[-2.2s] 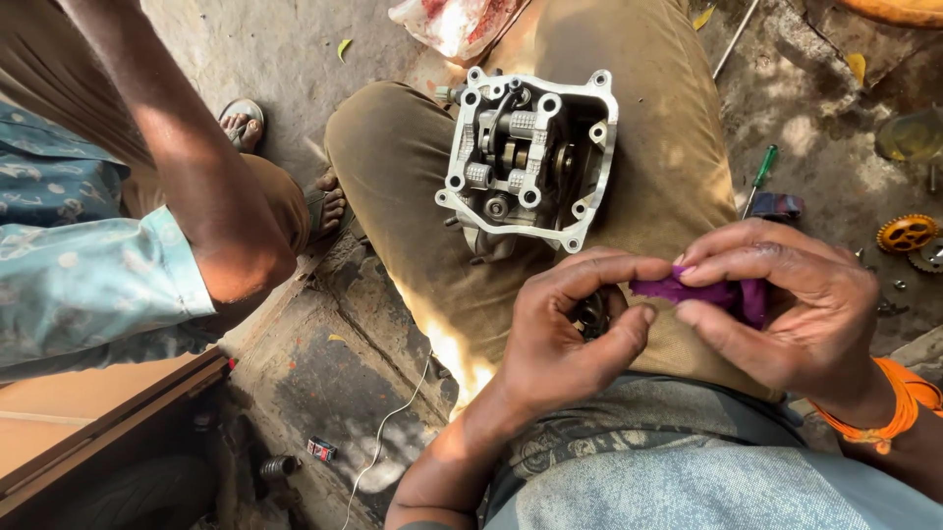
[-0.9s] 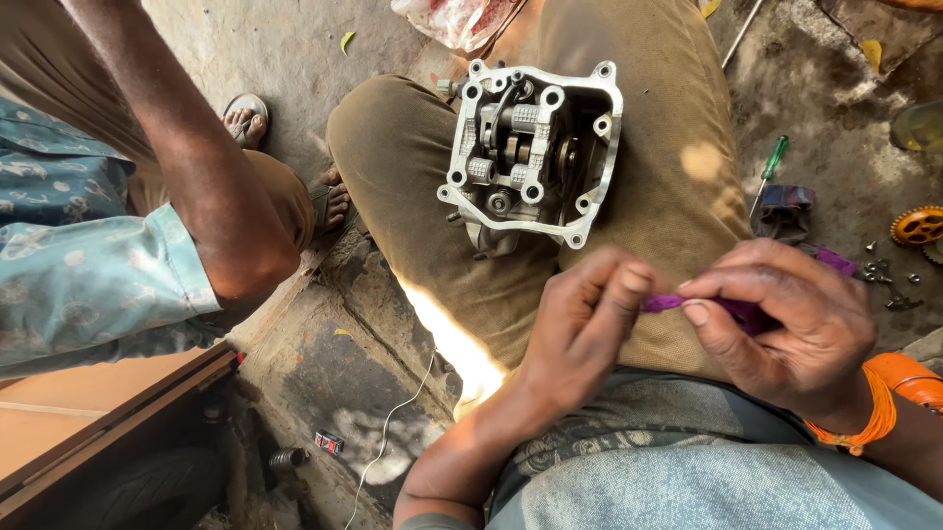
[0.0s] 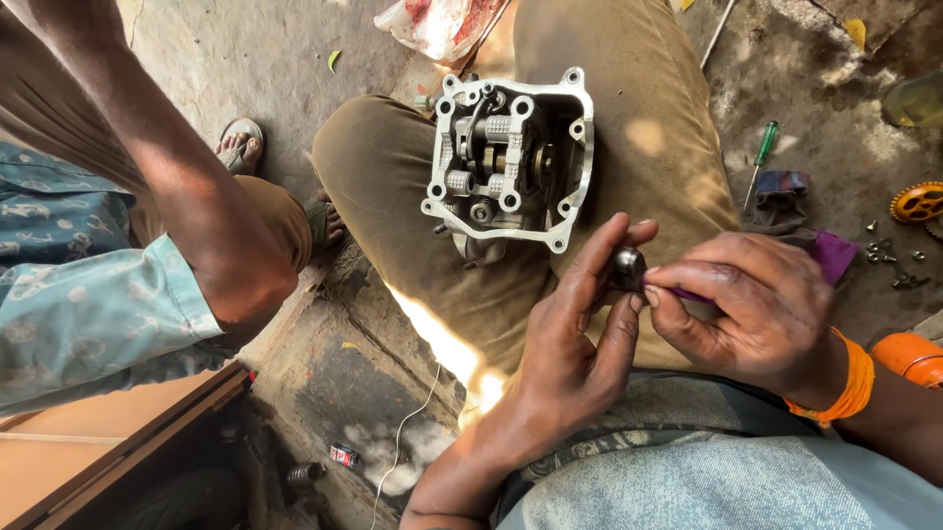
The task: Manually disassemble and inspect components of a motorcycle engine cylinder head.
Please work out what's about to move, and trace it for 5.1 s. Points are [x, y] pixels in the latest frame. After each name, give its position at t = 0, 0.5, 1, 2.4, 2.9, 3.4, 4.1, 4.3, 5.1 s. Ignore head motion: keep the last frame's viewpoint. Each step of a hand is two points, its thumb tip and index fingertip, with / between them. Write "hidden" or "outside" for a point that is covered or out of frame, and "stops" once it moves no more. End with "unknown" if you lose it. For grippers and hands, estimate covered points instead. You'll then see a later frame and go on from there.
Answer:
purple cloth rag: [818, 258] [762, 280] [760, 290] [717, 282] hidden hidden hidden hidden [832, 246]
metal rocker arm: [625, 269] [647, 267] [643, 298] [646, 290] [559, 287] [569, 276] [475, 269] [457, 239] [465, 189]
left hand: [634, 298]/[614, 210] [644, 297]/[632, 239] [605, 289]/[606, 274] [639, 317]/[639, 275] [535, 296]/[556, 263] [562, 299]/[563, 258] [479, 297]/[455, 256] [442, 268]/[426, 249] [463, 217]/[450, 222]
right hand: [648, 293]/[665, 270] [679, 280]/[677, 256] [663, 301]/[648, 263] [726, 267]/[728, 250] unknown

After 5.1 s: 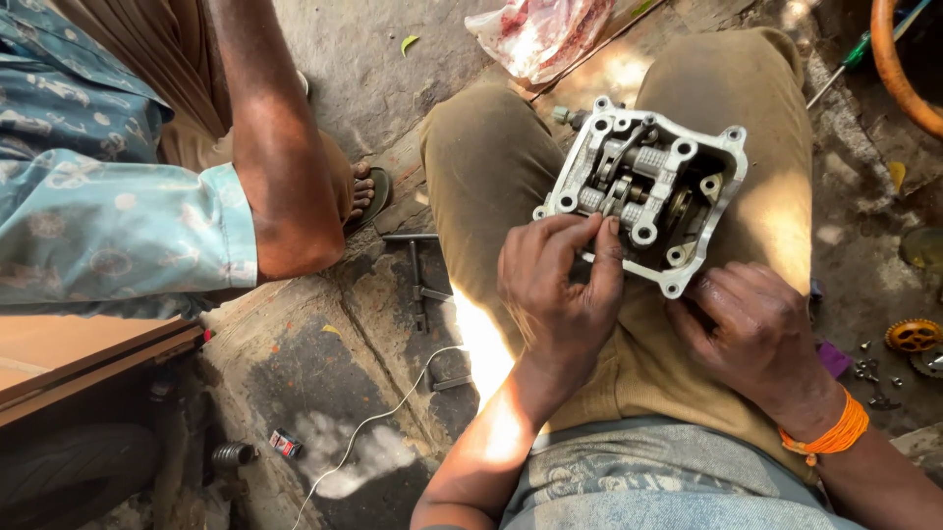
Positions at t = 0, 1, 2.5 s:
metal rocker arm: [614, 199] [604, 197] [665, 202]
left hand: [612, 225]/[596, 225] [595, 232]/[573, 214] [617, 245]/[584, 216]
right hand: [672, 303]/[696, 300] [661, 297]/[676, 294] [775, 320]/[782, 315]

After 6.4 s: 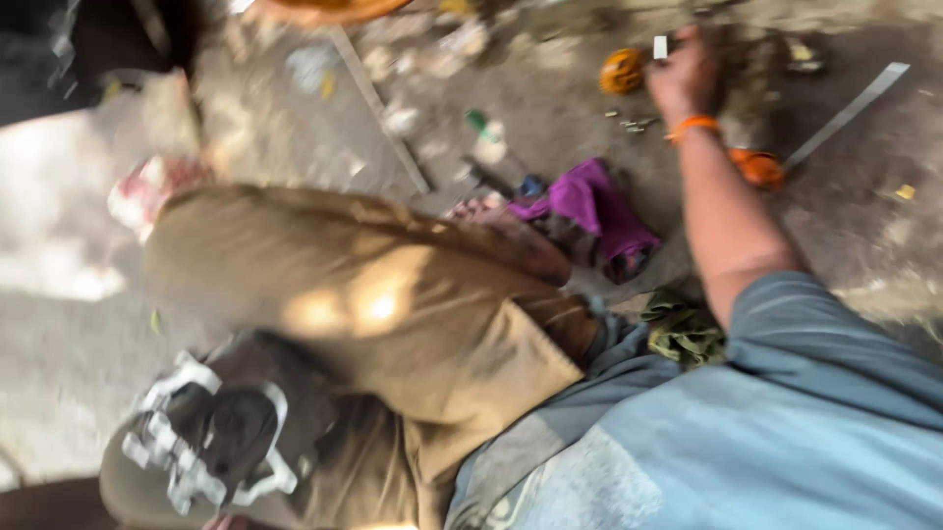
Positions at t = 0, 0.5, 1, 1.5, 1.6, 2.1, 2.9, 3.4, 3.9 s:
purple cloth rag: [597, 213] [549, 199] [462, 267] [473, 289] [464, 275] [408, 387] [417, 427] [432, 368] [456, 338]
right hand: [656, 63]/[672, 42] [504, 202]/[524, 190] [466, 210]/[458, 206] [447, 272]/[413, 255] [466, 234]/[438, 228] [421, 353]/[392, 337] outside [425, 392]/[401, 390] [453, 315]/[421, 328]

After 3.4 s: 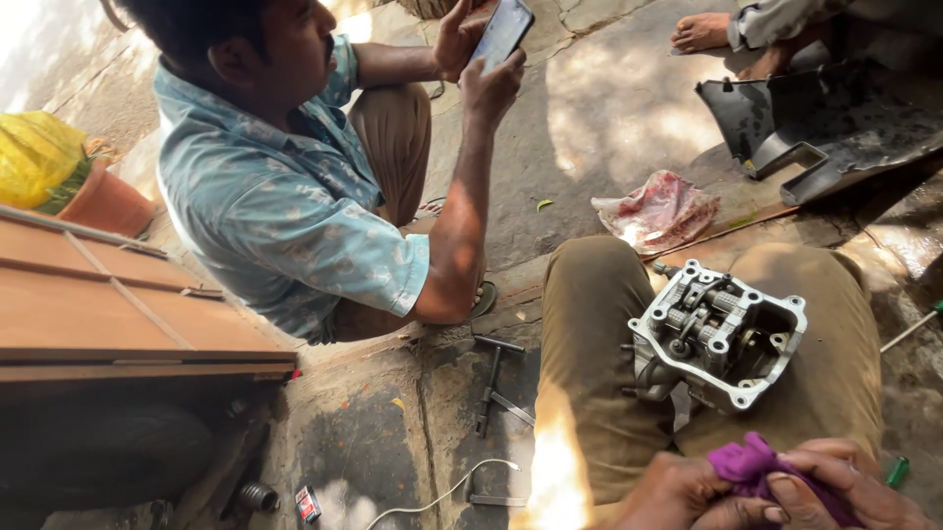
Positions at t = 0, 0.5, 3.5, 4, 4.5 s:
purple cloth rag: [759, 471] [772, 489] hidden hidden [686, 445]
steel rocker shaft pin: hidden hidden [758, 456] [768, 453] [739, 472]
left hand: [760, 509]/[766, 493] [729, 519]/[747, 499] unknown
right hand: [791, 482]/[790, 460] [811, 492]/[793, 461] [785, 434]/[770, 440] [785, 444]/[775, 448] [761, 459]/[764, 463]

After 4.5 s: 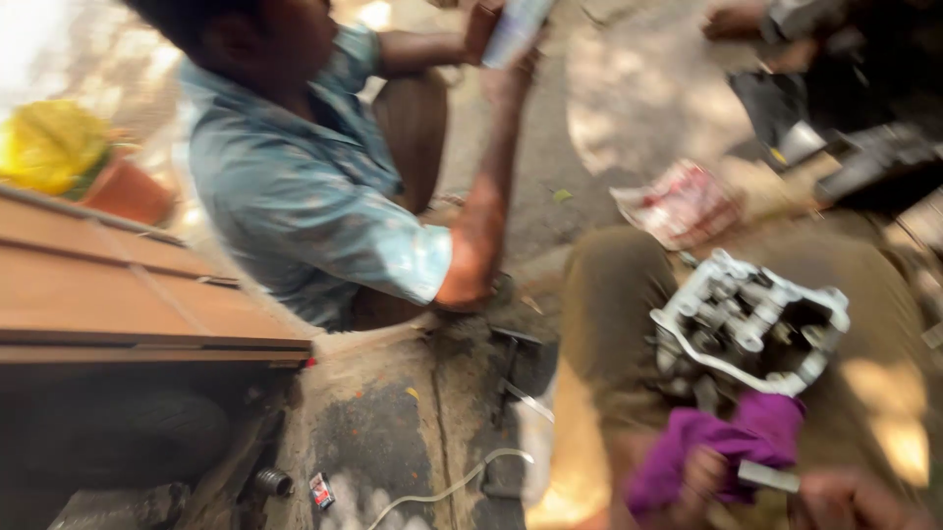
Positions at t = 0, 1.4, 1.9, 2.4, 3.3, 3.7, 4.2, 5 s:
aluminium engine cylinder head: [751, 324] [751, 324] [751, 324] [746, 303] [724, 323] [716, 323] [695, 326] [691, 333]
purple cloth rag: [715, 445] [584, 421] [573, 338] stops
metal rocker arm: [745, 301] [745, 301] [745, 301] [745, 301] [745, 301] [745, 301] [702, 310] [695, 318]
steel rocker shaft pin: [768, 477] [786, 338] [756, 325] [753, 339] [750, 367] [739, 372] [729, 373] [716, 380]
left hand: [709, 490]/[709, 483] [656, 426]/[619, 435] [694, 363]/[648, 258] [699, 358]/[663, 276] [701, 399]/[676, 366] [682, 393]/[659, 343] [665, 390]/[663, 341] [660, 389]/[657, 352]
right hand: [793, 465]/[796, 470] [823, 369]/[819, 346] [776, 350]/[787, 336] [779, 363]/[787, 356] [783, 376]/[786, 365] [771, 382]/[773, 373] [747, 381]/[759, 378] [729, 386]/[740, 381]

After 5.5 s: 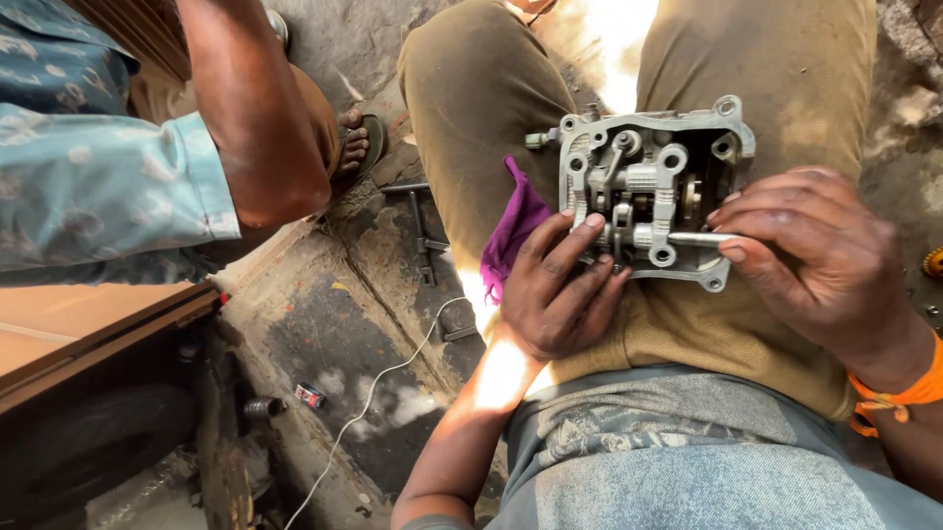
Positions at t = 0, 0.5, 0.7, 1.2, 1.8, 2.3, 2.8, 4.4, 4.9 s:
aluminium engine cylinder head: [654, 196] [650, 196] [650, 195] [656, 194] [649, 195] [651, 195] [648, 191] [659, 165] [658, 159]
metal rocker arm: [622, 233] [610, 233] [608, 232] [616, 231] [613, 228] [617, 233] [614, 226] [597, 174] [597, 174]
steel rocker shaft pin: [704, 238] [704, 239] [703, 238] [695, 241] [686, 238] [671, 241] [685, 236] [658, 195] [658, 195]
left hand: [623, 271]/[604, 255] [623, 268]/[600, 260] [622, 270]/[599, 262] [626, 270]/[603, 260] [620, 262]/[595, 255] [621, 265]/[599, 259] [632, 265]/[597, 250] [600, 206]/[583, 206] [603, 208]/[581, 207]
right hand: [716, 246]/[728, 236] [709, 246]/[715, 229] [709, 243]/[715, 231] [696, 249]/[704, 248] [679, 251]/[692, 240] [670, 247]/[696, 242] [693, 255]/[704, 238] [811, 229]/[817, 225] [855, 212]/[844, 212]

